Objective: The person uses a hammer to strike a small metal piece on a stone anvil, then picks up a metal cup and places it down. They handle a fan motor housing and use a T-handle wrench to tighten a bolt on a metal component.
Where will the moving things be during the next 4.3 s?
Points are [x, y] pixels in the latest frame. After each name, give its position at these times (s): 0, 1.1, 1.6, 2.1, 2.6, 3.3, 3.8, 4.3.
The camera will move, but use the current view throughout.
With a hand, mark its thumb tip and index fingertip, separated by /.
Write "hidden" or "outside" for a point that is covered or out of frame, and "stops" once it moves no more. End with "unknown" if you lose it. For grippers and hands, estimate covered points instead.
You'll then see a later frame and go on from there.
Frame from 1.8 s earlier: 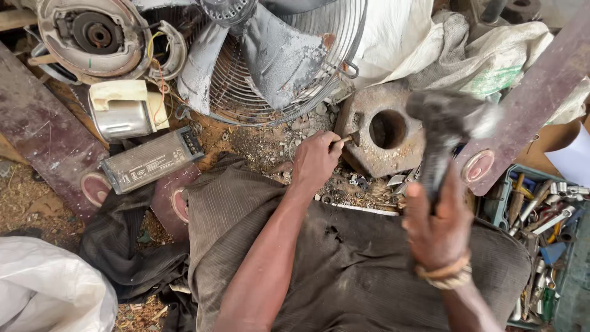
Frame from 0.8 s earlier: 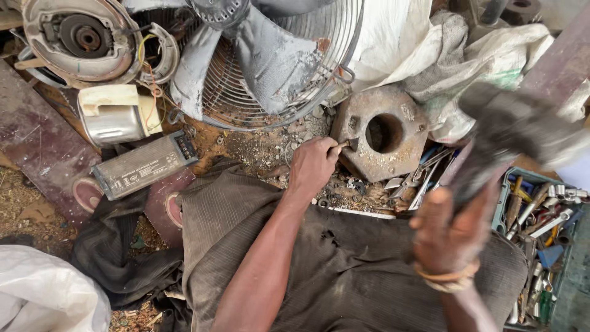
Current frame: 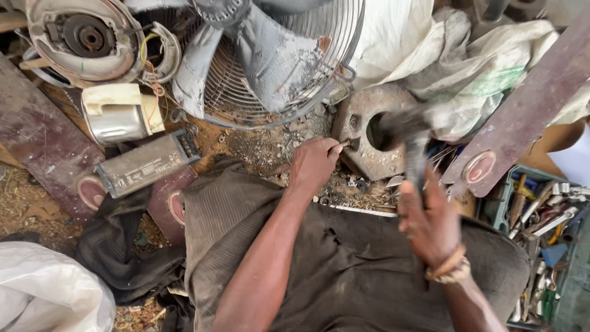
steel hammer: [415, 159] [379, 209] stops
small brass pin with bushing: [341, 145] [366, 184] [358, 181] [353, 175] [348, 173] [348, 184] [349, 187] [357, 193]
left hand: [338, 146]/[336, 145] [367, 201]/[362, 180] [354, 188]/[359, 178] [354, 185]/[357, 171] [351, 181]/[353, 164] [344, 181]/[345, 173] [342, 177]/[337, 175] [354, 191]/[361, 179]
right hand: [407, 183]/[428, 154] [374, 187]/[376, 178] [380, 177]/[372, 175] [354, 186]/[352, 164] [357, 189]/[358, 176] [343, 197]/[347, 189] [343, 199]/[343, 187] [351, 204]/[358, 197]

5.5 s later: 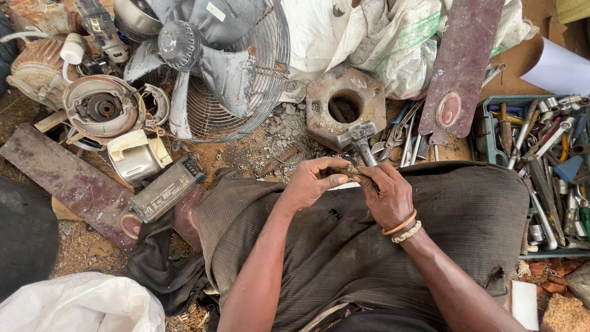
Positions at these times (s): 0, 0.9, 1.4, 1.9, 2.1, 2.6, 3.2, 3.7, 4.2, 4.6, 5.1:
steel hammer: [369, 159] [369, 159] [369, 159] [369, 159] [369, 159] [371, 175] [345, 149] [351, 144] [351, 143] [356, 146] [350, 147]
small brass pin with bushing: [348, 172] [340, 171] [348, 169] [346, 171] [342, 163] [314, 130] [314, 134] [314, 130] [316, 130] [318, 130] [314, 133]
left hand: [346, 179]/[348, 165] [338, 164]/[343, 158] [347, 174]/[346, 164] [345, 173]/[345, 167] [333, 165]/[335, 160] [314, 134]/[311, 128] stops
right hand: [356, 177]/[361, 168] [336, 181]/[340, 170] [350, 166]/[351, 158] [347, 172]/[346, 170] [351, 169]/[352, 164] [362, 173]/[363, 181] [339, 159]/[351, 135] [347, 153]/[361, 128] [347, 156]/[360, 133] [347, 160]/[362, 132] [351, 152]/[361, 125]

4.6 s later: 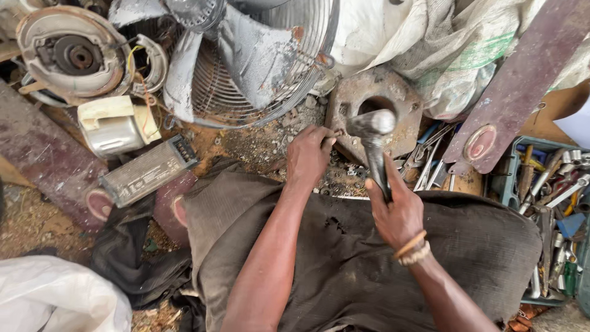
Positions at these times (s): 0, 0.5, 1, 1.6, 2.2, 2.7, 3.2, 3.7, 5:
steel hammer: [378, 166] [370, 164] [374, 159] [392, 159] [400, 160] [383, 163] [370, 164] [378, 164] [384, 158]
right hand: [366, 181]/[387, 151] [371, 172]/[389, 144] [367, 174]/[386, 148] [386, 180]/[406, 152] [384, 175]/[408, 144] [371, 173]/[389, 141] [369, 167]/[386, 138] [370, 176]/[382, 150] [374, 165]/[391, 141]

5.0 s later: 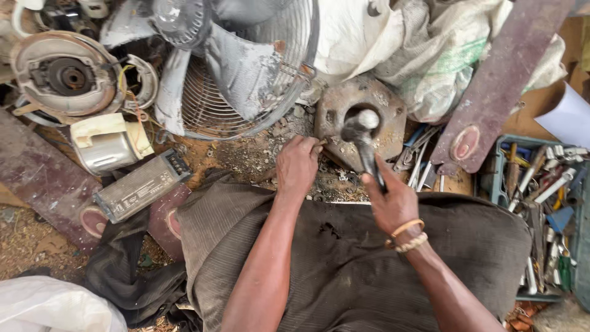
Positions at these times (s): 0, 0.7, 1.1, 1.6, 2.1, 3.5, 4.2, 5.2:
steel hammer: [370, 164] [363, 163] [378, 178] [375, 171] stops
small brass pin with bushing: [322, 144] [321, 143] [322, 137] [358, 166] [359, 170] [359, 176] [359, 175] [352, 170]
left hand: [317, 145]/[315, 143] [317, 145]/[314, 147] [321, 144]/[319, 135] [354, 168]/[355, 160] [352, 168]/[354, 166] [353, 177]/[354, 164] [352, 171]/[347, 164] [333, 162]/[339, 161]
right hand: [361, 171]/[377, 147] [358, 173]/[372, 150] [380, 183]/[382, 160] [354, 180]/[365, 158] [364, 182]/[363, 170] [361, 185]/[358, 185] [355, 189]/[360, 176] [359, 178]/[346, 173]

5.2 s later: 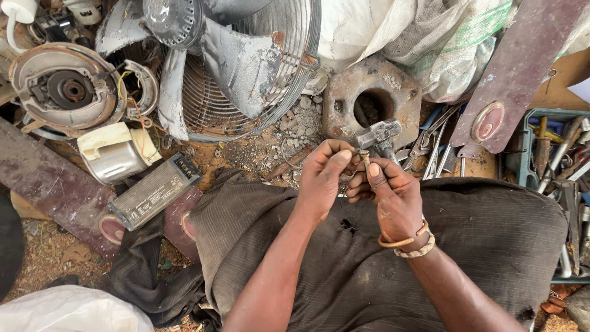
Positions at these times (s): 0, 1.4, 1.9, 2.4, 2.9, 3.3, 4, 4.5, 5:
steel hammer: [389, 159] [395, 170] [396, 174] [391, 175] stops
small brass pin with bushing: [366, 160] [334, 138] [331, 135] [368, 164] [369, 165] [396, 166] hidden hidden hidden
left hand: [345, 154]/[351, 152] [334, 148]/[335, 139] [334, 140]/[329, 136] [366, 171]/[364, 159] [369, 174]/[366, 159] [368, 164]/[362, 153] [305, 147]/[305, 137] [313, 133]/[306, 136] [306, 151]/[296, 159]
right hand: [374, 169]/[360, 164] [381, 171]/[394, 155] [385, 184]/[401, 167] [373, 174]/[378, 155] [376, 175]/[380, 156] [417, 166]/[415, 159] [435, 307]/[424, 287] outside [492, 254]/[503, 242]

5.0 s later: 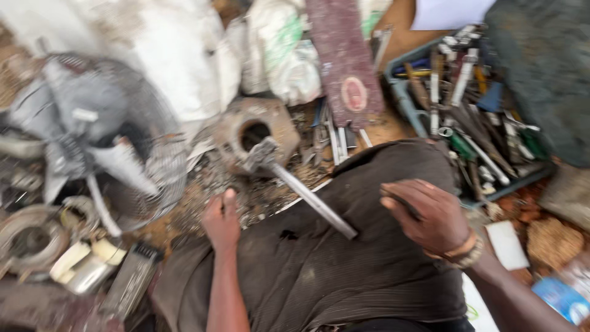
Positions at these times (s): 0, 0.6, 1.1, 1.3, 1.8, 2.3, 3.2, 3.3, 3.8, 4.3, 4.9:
steel hammer: [300, 189] [303, 211] [297, 227] [300, 224] [303, 215] stops
steel mixer cup with black base: hidden [18, 136] [18, 136] [18, 136] [18, 136] [18, 136] [20, 134] [89, 153] [243, 176] [223, 200] [254, 186]
left hand: [229, 193]/[231, 201] [219, 185]/[224, 197] [353, 128]/[343, 110] [273, 128]/[252, 116] [183, 182]/[174, 187] [180, 173]/[196, 189] [160, 186]/[183, 195] [144, 211]/[166, 201] [209, 185]/[231, 157] [179, 195]/[207, 171] [220, 180]/[241, 168]
right hand: [386, 204]/[390, 190] [305, 228]/[302, 211] [304, 237]/[291, 218] [300, 232]/[296, 216] [292, 199]/[293, 190] [31, 155]/[28, 132] [45, 107]/[54, 113] [134, 155]/[116, 163] [258, 208]/[240, 208] [304, 265]/[299, 256] [266, 193]/[261, 179]

